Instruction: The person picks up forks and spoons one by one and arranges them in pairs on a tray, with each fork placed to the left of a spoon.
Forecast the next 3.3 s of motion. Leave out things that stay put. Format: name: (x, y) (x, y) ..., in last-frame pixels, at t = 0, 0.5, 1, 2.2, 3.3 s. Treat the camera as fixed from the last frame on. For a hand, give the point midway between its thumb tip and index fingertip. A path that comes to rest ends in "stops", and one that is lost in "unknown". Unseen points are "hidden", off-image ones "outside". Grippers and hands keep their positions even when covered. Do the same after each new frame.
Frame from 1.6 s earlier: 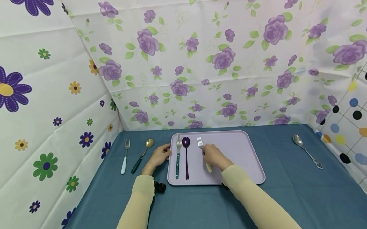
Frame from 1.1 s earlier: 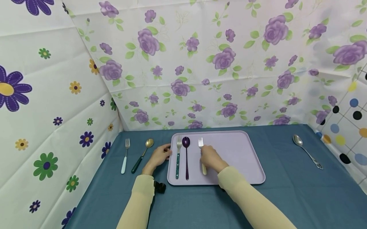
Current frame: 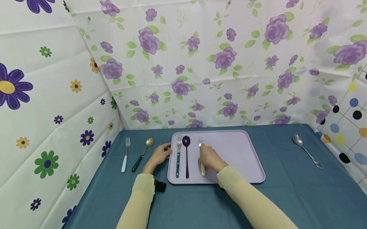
right hand: (198, 154) (202, 147) (215, 138) (250, 130) (277, 131)

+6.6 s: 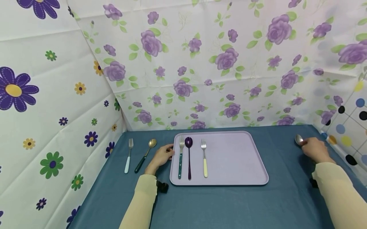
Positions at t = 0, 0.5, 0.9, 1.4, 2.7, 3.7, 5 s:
ornate silver spoon: hidden hidden (286, 145) (278, 143) (254, 146) (234, 148) (218, 153)

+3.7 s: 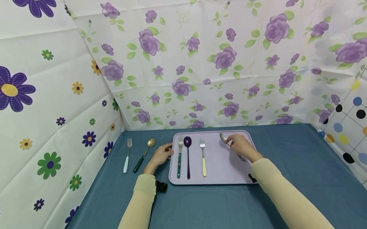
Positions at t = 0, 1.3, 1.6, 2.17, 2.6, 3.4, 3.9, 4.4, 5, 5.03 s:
ornate silver spoon: (232, 147) (217, 153) (214, 155) (211, 156) stops
right hand: (226, 144) (212, 149) (210, 150) (208, 152) (208, 154) (208, 154) (208, 154) (208, 149) stops

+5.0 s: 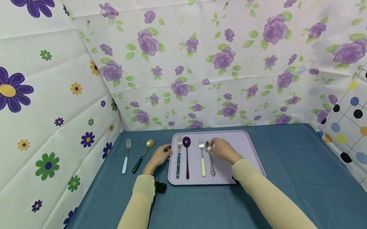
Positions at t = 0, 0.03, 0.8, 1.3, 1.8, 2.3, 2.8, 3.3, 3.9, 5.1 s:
left hand: (170, 146) (170, 146) (171, 146) (170, 146) (171, 146) (170, 146) (170, 146) (170, 146) (170, 146) (156, 144)
right hand: (208, 147) (208, 147) (221, 141) (232, 138) (239, 138) (244, 138) (247, 141) (248, 144) stops

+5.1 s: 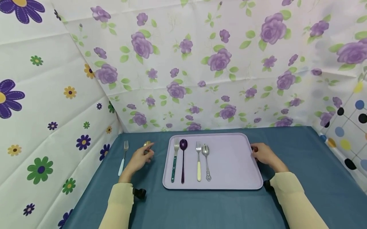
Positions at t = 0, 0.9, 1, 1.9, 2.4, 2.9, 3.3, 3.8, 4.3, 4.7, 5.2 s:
fork with light blue handle: (123, 158) (123, 158) (123, 158) (123, 158) (123, 158) (123, 158) (124, 158) (123, 158) (124, 155) (131, 151) (140, 146)
left hand: (152, 146) (135, 144) (133, 144) (122, 149) (124, 151) (124, 153) (125, 153) (125, 153) (126, 149) (133, 144) (142, 140)

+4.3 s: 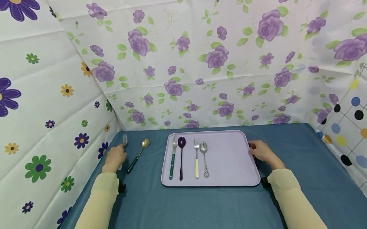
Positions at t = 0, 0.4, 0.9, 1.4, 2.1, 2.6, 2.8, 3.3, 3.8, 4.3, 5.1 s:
fork with light blue handle: (123, 153) (129, 149) (138, 144) (148, 143) (159, 144) (165, 143) (166, 143) (172, 143) (184, 144) (195, 145) (215, 149)
left hand: (124, 148) (131, 142) (140, 139) (149, 138) (161, 139) (166, 138) (167, 139) (173, 140) (184, 139) (196, 141) (214, 147)

